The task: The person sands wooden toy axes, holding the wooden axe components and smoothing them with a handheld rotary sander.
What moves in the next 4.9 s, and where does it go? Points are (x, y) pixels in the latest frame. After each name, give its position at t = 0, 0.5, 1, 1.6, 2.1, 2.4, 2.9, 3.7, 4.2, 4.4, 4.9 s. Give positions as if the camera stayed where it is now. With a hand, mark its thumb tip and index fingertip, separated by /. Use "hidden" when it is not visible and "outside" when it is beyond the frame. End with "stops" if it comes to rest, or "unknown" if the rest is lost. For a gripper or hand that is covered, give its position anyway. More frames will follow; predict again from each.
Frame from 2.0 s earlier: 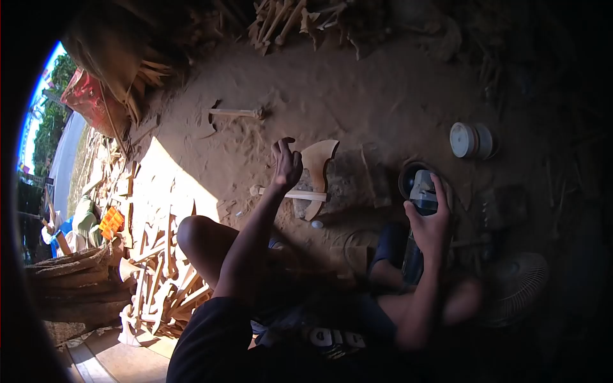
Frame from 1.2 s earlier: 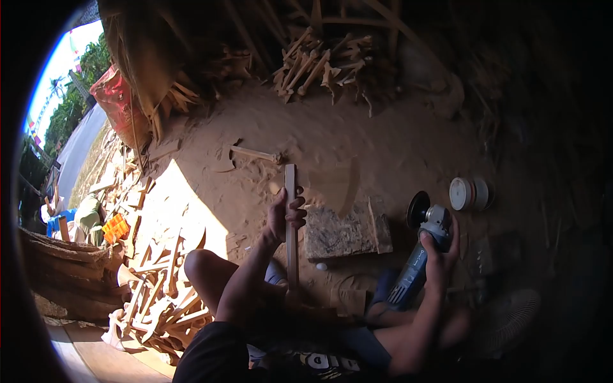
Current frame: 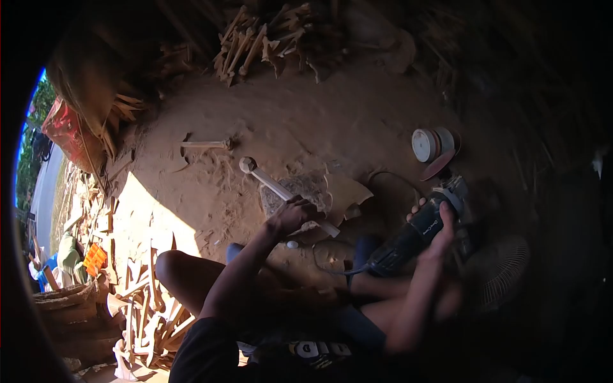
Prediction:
wooden toy axe with knobbed handle: (306, 209) (311, 218) (312, 199) (315, 209) (326, 215) (324, 218) (319, 218) (320, 214) stops
handheld rotary sander: (426, 222) (399, 225) (387, 220) (395, 217) (399, 215) (373, 207) (342, 193) (343, 191) (340, 192) (361, 185) (350, 194)
left hand: (307, 223)/(324, 214) (306, 207)/(298, 186) (306, 181)/(291, 172) (317, 218)/(316, 203) (321, 222)/(324, 213) (317, 218)/(323, 211) (316, 218)/(321, 213) (321, 219)/(327, 209) stops
right hand: (446, 203)/(431, 195) (389, 215)/(414, 191) (374, 215)/(394, 191) (383, 210)/(406, 186) (387, 207)/(412, 185) (360, 202)/(375, 175) (331, 190)/(338, 165) (332, 185)/(338, 161) (331, 185)/(335, 162) (349, 176)/(358, 154) (340, 189)/(347, 165)

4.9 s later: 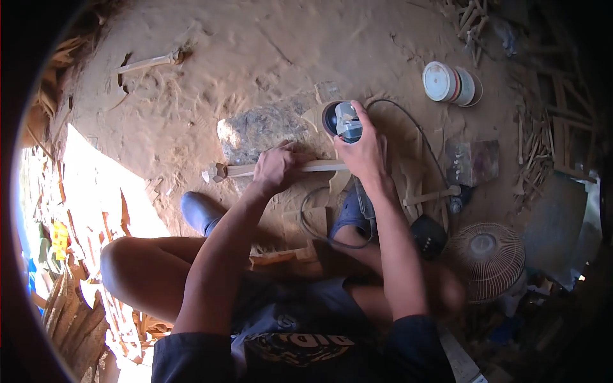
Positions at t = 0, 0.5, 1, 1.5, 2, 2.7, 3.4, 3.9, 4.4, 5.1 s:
wooden toy axe with knobbed handle: (309, 166) (309, 166) (294, 165) stops
handheld rotary sander: (353, 147) (375, 163) (381, 199) (342, 213) (346, 207) (338, 197) (363, 196) (370, 197) (366, 179) (370, 197)
left hand: (304, 172)/(312, 158) (302, 169)/(304, 159) (286, 167)/(299, 150) (295, 151)/(271, 109) (295, 148)/(273, 109) (294, 148)/(279, 116) (291, 145)/(281, 124) stops
right hand: (340, 138)/(355, 102) (361, 152)/(377, 117) (367, 199)/(385, 161) (331, 216)/(338, 180) (337, 211)/(344, 175) (327, 202)/(333, 165) (351, 193)/(367, 158) (357, 193)/(377, 160) (354, 172)/(375, 137) (357, 193)/(378, 161)

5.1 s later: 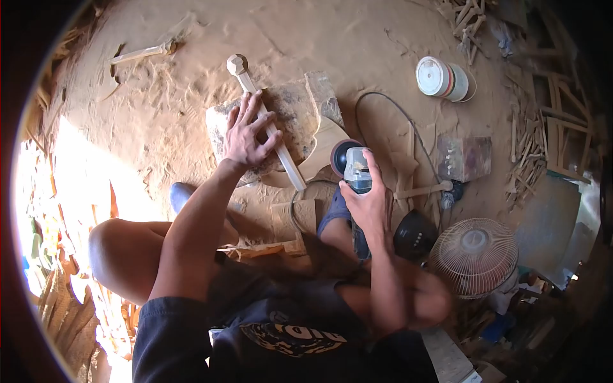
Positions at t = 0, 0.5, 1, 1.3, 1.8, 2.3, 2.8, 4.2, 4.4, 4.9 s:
wooden toy axe with knobbed handle: (283, 151) (282, 147) (277, 141) (298, 115) stops
handheld rotary sander: (359, 187) (367, 191) (410, 192) (424, 177) (349, 67) (327, 58) (319, 60) (347, 54) (337, 59) (354, 60)
left hand: (278, 134)/(271, 115) (279, 133)/(272, 113) (270, 141)/(271, 115) (290, 126)/(286, 108) (292, 122)/(293, 106) (292, 124)/(285, 113) (286, 122)/(285, 112) stops
right hand: (346, 182)/(368, 150) (354, 188)/(380, 157) (404, 179)/(437, 154) (415, 156)/(450, 131) (324, 56)/(327, 24) (301, 53)/(299, 27) (297, 55)/(290, 32) (320, 45)/(320, 22) (310, 50)/(309, 26) (325, 46)/(330, 25)

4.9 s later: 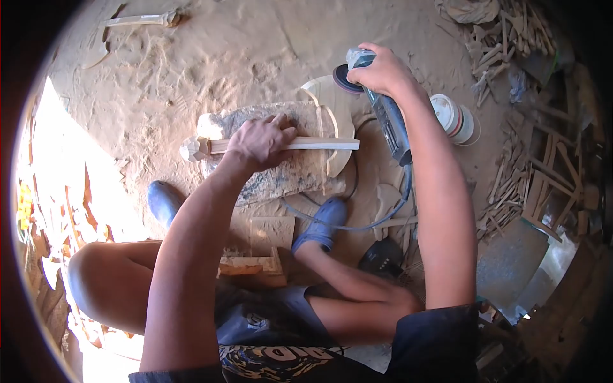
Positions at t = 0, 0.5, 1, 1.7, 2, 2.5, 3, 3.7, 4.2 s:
wooden toy axe with knobbed handle: (301, 144) (300, 143) (300, 143) (302, 142) (302, 143) (302, 142) (302, 141) (305, 121) (307, 156)
handheld rotary sander: (379, 101) (403, 105) (383, 105) (364, 123) (380, 122) (388, 120) (479, 241) (474, 290) (395, 276)
left hand: (290, 150)/(293, 136) (288, 151)/(289, 138) (290, 153)/(290, 135) (289, 153)/(288, 138) (292, 154)/(286, 138) (290, 153)/(287, 138) (296, 155)/(290, 135) (297, 140)/(290, 125) (284, 176)/(299, 151)
right hand: (355, 77)/(365, 49) (383, 84)/(400, 62) (361, 79)/(377, 54) (347, 102)/(365, 66) (367, 101)/(390, 74) (377, 96)/(402, 76) (472, 230)/(507, 196) (479, 279)/(516, 265) (381, 268)/(422, 247)

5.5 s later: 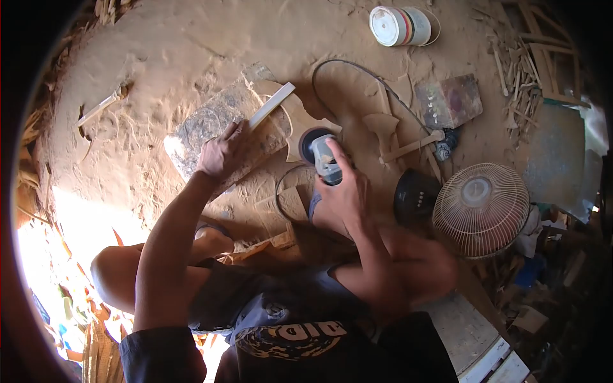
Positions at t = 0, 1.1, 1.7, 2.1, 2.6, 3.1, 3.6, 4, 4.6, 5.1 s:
handheld rotary sander: (329, 170) (324, 173) (326, 187) (314, 194) (324, 189) (328, 186) (333, 182) (352, 173) (342, 171) (342, 171)
right hand: (320, 174)/(331, 138) (313, 178)/(322, 139) (314, 190)/(330, 159) (301, 197)/(313, 169) (310, 191)/(326, 162) (317, 188)/(333, 159) (320, 182)/(338, 155) (339, 167)/(362, 141) (329, 169)/(349, 141) (330, 170)/(352, 142)

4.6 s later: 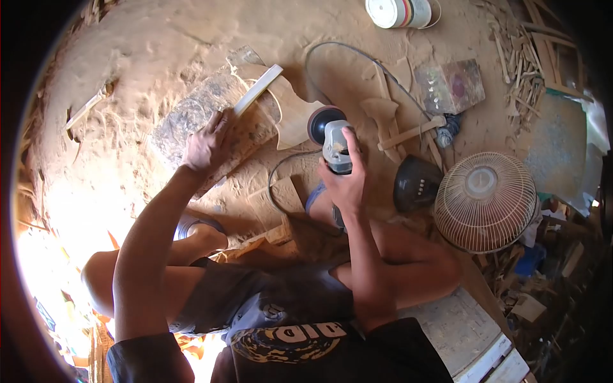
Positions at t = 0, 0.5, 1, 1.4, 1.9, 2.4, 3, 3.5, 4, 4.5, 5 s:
wooden toy axe with knobbed handle: (242, 105) (243, 105) (244, 104) (244, 104) (244, 105) (243, 105) (244, 105) (241, 105) (208, 114) (210, 158) (237, 188)
handheld rotary sander: (338, 161) (339, 161) (347, 153) (357, 138) (354, 144) (312, 164) (356, 140) (385, 181) (394, 219) (366, 200) (257, 187)
left hand: (228, 130)/(234, 110) (227, 133)/(234, 112) (226, 135)/(232, 112) (224, 133)/(233, 111) (227, 135)/(233, 110) (227, 135)/(232, 108) (224, 137)/(231, 111) (232, 138)/(228, 105) (198, 139)/(200, 115) (229, 162)/(228, 170) (251, 190)/(256, 196)
right hand: (324, 159)/(346, 128) (326, 160)/(349, 129) (333, 148)/(357, 118) (345, 126)/(370, 99) (341, 134)/(368, 108) (301, 172)/(308, 128) (343, 134)/(363, 100) (390, 164)/(425, 142) (420, 203)/(411, 181) (382, 186)/(383, 160) (232, 189)/(228, 131)

